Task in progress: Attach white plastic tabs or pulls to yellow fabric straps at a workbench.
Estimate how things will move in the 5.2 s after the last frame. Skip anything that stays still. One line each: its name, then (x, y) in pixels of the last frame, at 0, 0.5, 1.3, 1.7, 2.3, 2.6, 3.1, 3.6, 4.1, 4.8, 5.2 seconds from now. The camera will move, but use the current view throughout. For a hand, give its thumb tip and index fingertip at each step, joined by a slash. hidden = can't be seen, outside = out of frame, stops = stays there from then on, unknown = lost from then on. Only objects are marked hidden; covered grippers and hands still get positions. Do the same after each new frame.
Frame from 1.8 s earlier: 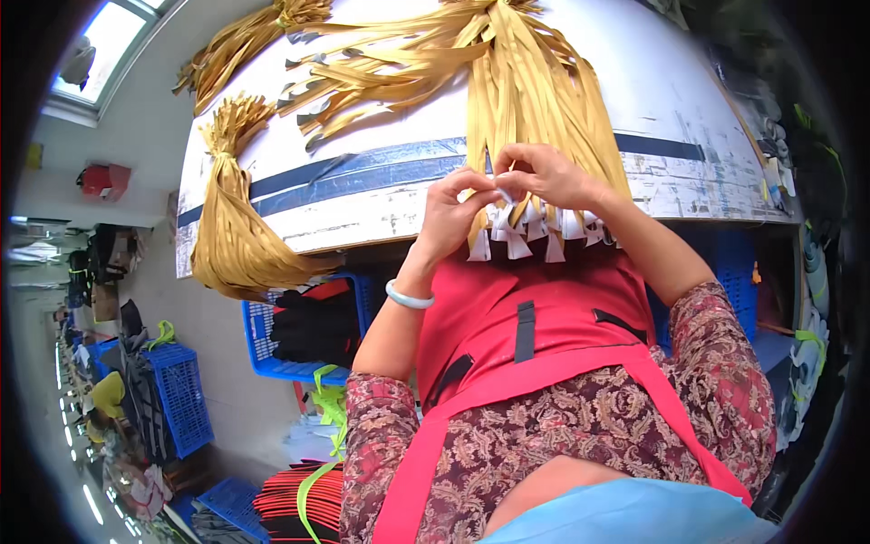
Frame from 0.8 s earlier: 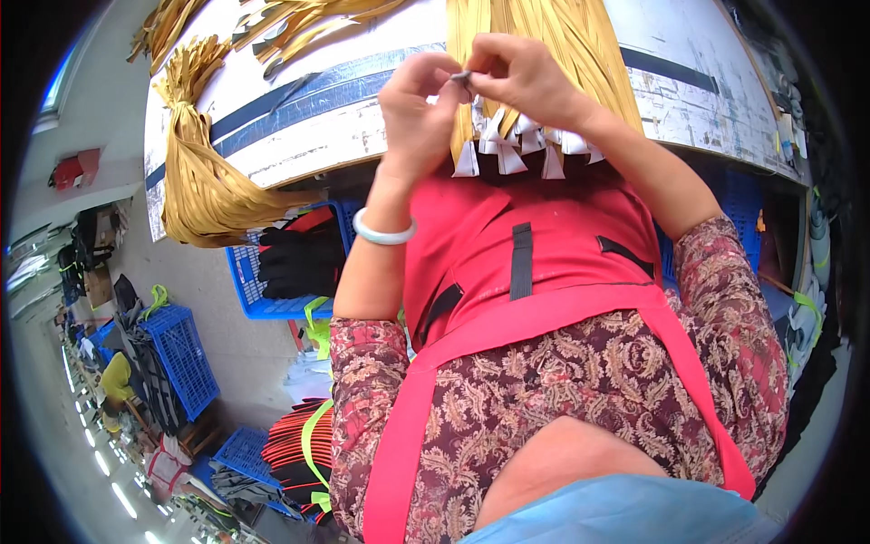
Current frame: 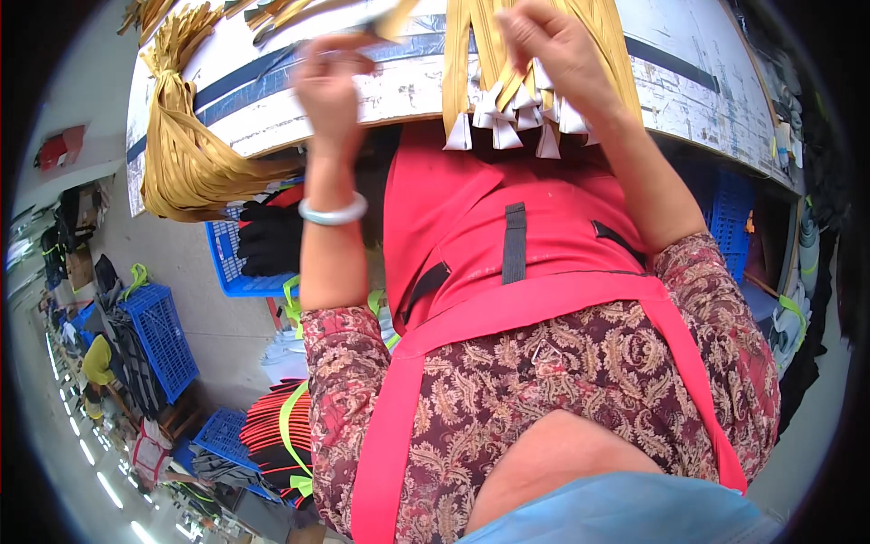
yellow strap with tab: (455, 54) (458, 59) (454, 35) (458, 29) (427, 32) hidden hidden hidden hidden hidden hidden
yellow strap with tab: hidden hidden hidden hidden hidden hidden (516, 48) (522, 21) outside outside outside
left hand: (355, 48)/(360, 43) (419, 138)/(419, 130) (435, 112)/(432, 105) (432, 86)/(425, 88) (378, 80)/(384, 78) (318, 87)/(319, 77) (482, 111)/(490, 99) (484, 106)/(490, 91) (509, 63)/(506, 52) (473, 35)/(474, 29) (470, 67)/(469, 52)
right hand: (499, 19)/(499, 40) (459, 143)/(454, 138) (448, 112)/(453, 107) (440, 80)/(441, 71) (473, 90)/(479, 106) (516, 83)/(519, 74) (534, 104)/(535, 94) (534, 82)/(542, 73) (529, 51)/(524, 45) (498, 54)/(505, 44) (499, 67)/(497, 54)

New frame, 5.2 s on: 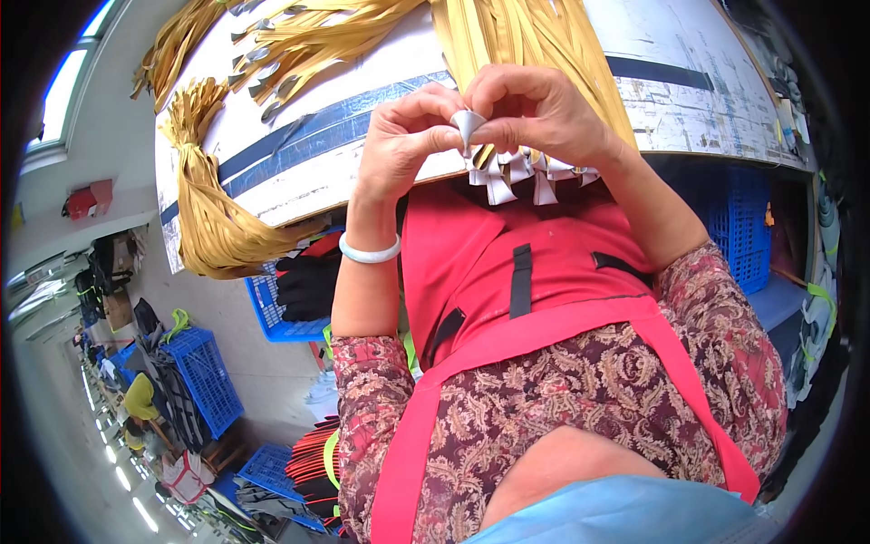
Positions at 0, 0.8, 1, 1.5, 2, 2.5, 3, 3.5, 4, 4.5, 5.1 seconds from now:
yellow strap with tab: (465, 54) (463, 65) (434, 80) (307, 103) stops
yellow strap with tab: hidden hidden (492, 118) (506, 95) (486, 59) (469, 65) (469, 64) (475, 75) (472, 100) hidden hidden
left hand: (458, 134)/(456, 119) (457, 122)/(455, 115) (401, 120)/(403, 118) (465, 158)/(473, 154) (470, 149)/(463, 141) (444, 128)/(444, 121) (456, 148)/(444, 145) (450, 145)/(449, 136) (253, 163)/(250, 155) (474, 192)/(480, 168) (484, 150)/(484, 139)
right hand: (483, 131)/(479, 119) (472, 99)/(470, 105) (488, 80)/(491, 87) (492, 151)/(499, 144) (480, 140)/(476, 130) (466, 142)/(472, 135) (473, 139)/(482, 139) (471, 127)/(473, 130) (513, 103)/(512, 117) (406, 230)/(393, 227) (498, 123)/(490, 119)

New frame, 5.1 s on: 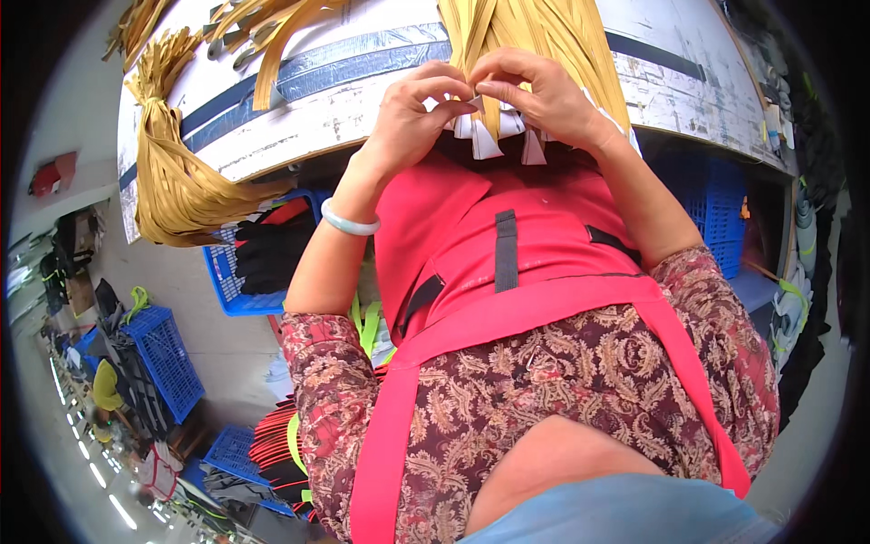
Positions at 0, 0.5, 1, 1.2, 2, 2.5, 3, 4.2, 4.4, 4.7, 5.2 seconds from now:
yellow strap with tab: (473, 30) outside (470, 1) (457, 9) (417, 31) hidden hidden hidden hidden hidden hidden
yellow strap with tab: hidden hidden hidden hidden hidden (461, 52) (463, 29) (453, 42) (328, 23) hidden hidden
yellow strap with tab: hidden hidden hidden hidden hidden hidden hidden hidden hidden (479, 72) (446, 58)
left hand: (469, 110)/(470, 98) (453, 73)/(452, 60) (445, 70)/(443, 58) (438, 72)/(438, 67) (399, 83)/(400, 86) (428, 120)/(449, 105) (449, 105)/(446, 95) (442, 87)/(436, 94) (272, 55)/(276, 52) (474, 154)/(498, 135) (447, 127)/(444, 117)
right hand: (487, 82)/(479, 77) (466, 63)/(468, 56) (457, 51)/(466, 45) (462, 52)/(458, 53) (416, 58)/(426, 67) (456, 71)/(462, 78) (460, 80)/(453, 77) (461, 68)/(464, 79) (505, 28)/(510, 45) (498, 109)/(503, 114) (469, 114)/(460, 100)

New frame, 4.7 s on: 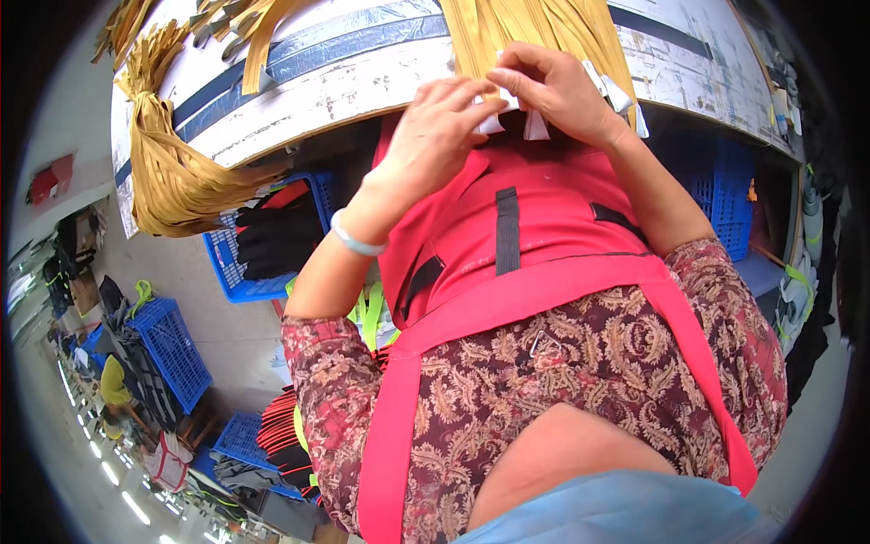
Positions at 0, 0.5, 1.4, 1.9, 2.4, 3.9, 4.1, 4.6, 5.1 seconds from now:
yellow strap with tab: (476, 44) (439, 30) (446, 14) (362, 21) hidden hidden hidden hidden hidden
yellow strap with tab: hidden hidden hidden (451, 36) (428, 27) outside outside (439, 21) hidden
left hand: (474, 128)/(497, 107) (443, 100)/(439, 89) (428, 61)/(425, 49) (312, 55)/(307, 55) (442, 100)/(454, 80) (435, 61)/(428, 55) (426, 48)/(420, 47) (435, 71)/(425, 77) (456, 84)/(461, 75)
right hand: (497, 81)/(502, 86) (466, 86)/(456, 72) (451, 50)/(443, 49) (494, 14)/(492, 27) (471, 72)/(478, 81) (450, 59)/(452, 52) (446, 42)/(456, 37) (452, 49)/(461, 58) (504, 39)/(518, 39)

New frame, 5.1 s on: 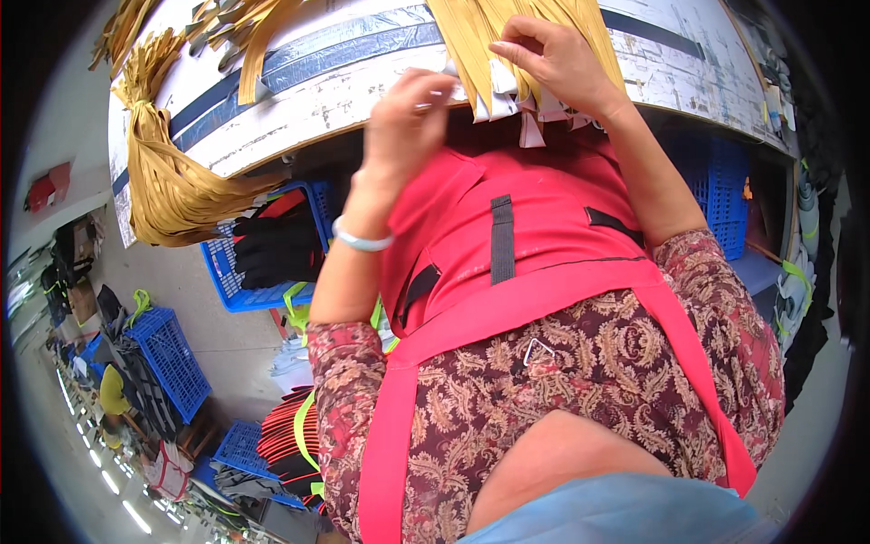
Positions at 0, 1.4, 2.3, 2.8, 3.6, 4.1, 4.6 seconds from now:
yellow strap with tab: (458, 38) (447, 14) outside outside hidden hidden hidden
yellow strap with tab: hidden hidden hidden hidden hidden (506, 36) (485, 14)
left hand: (449, 94)/(453, 84) (439, 89)/(434, 80) (406, 62)/(399, 55) (396, 47)/(398, 30) (305, 69)/(304, 57) (520, 113)/(533, 93) (502, 82)/(494, 74)
right hand: (495, 46)/(509, 46) (455, 88)/(442, 69) (429, 66)/(445, 64) (427, 43)/(433, 42) (541, 58)/(545, 64) (542, 108)/(547, 101) (539, 58)/(534, 55)

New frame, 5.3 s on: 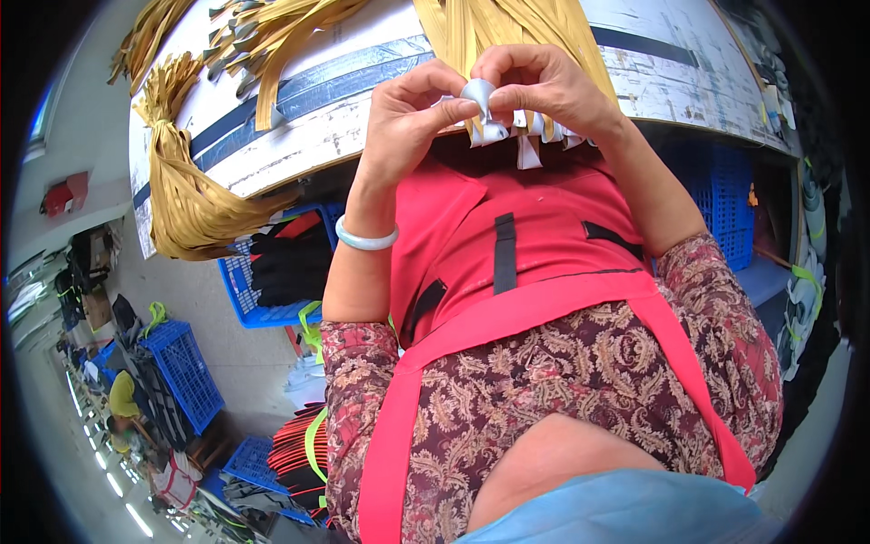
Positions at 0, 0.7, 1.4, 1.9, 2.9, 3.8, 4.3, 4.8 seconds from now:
yellow strap with tab: hidden hidden (495, 59) (490, 46) (472, 35) (339, 50) stops
yellow strap with tab: hidden hidden hidden hidden hidden (535, 34) (514, 20) (469, 84)
left hand: (476, 107)/(472, 99) (444, 91)/(443, 82) (320, 106)/(316, 97) (490, 107)/(495, 97) (495, 98)/(499, 96) (192, 127)/(187, 128) (456, 120)/(461, 112) (472, 165)/(470, 150)
right hand: (491, 102)/(491, 98) (463, 81)/(456, 80) (510, 124)/(509, 111) (509, 120)/(511, 113) (483, 71)/(489, 63) (559, 75)/(557, 82) (580, 61)/(577, 59) (493, 125)/(479, 133)

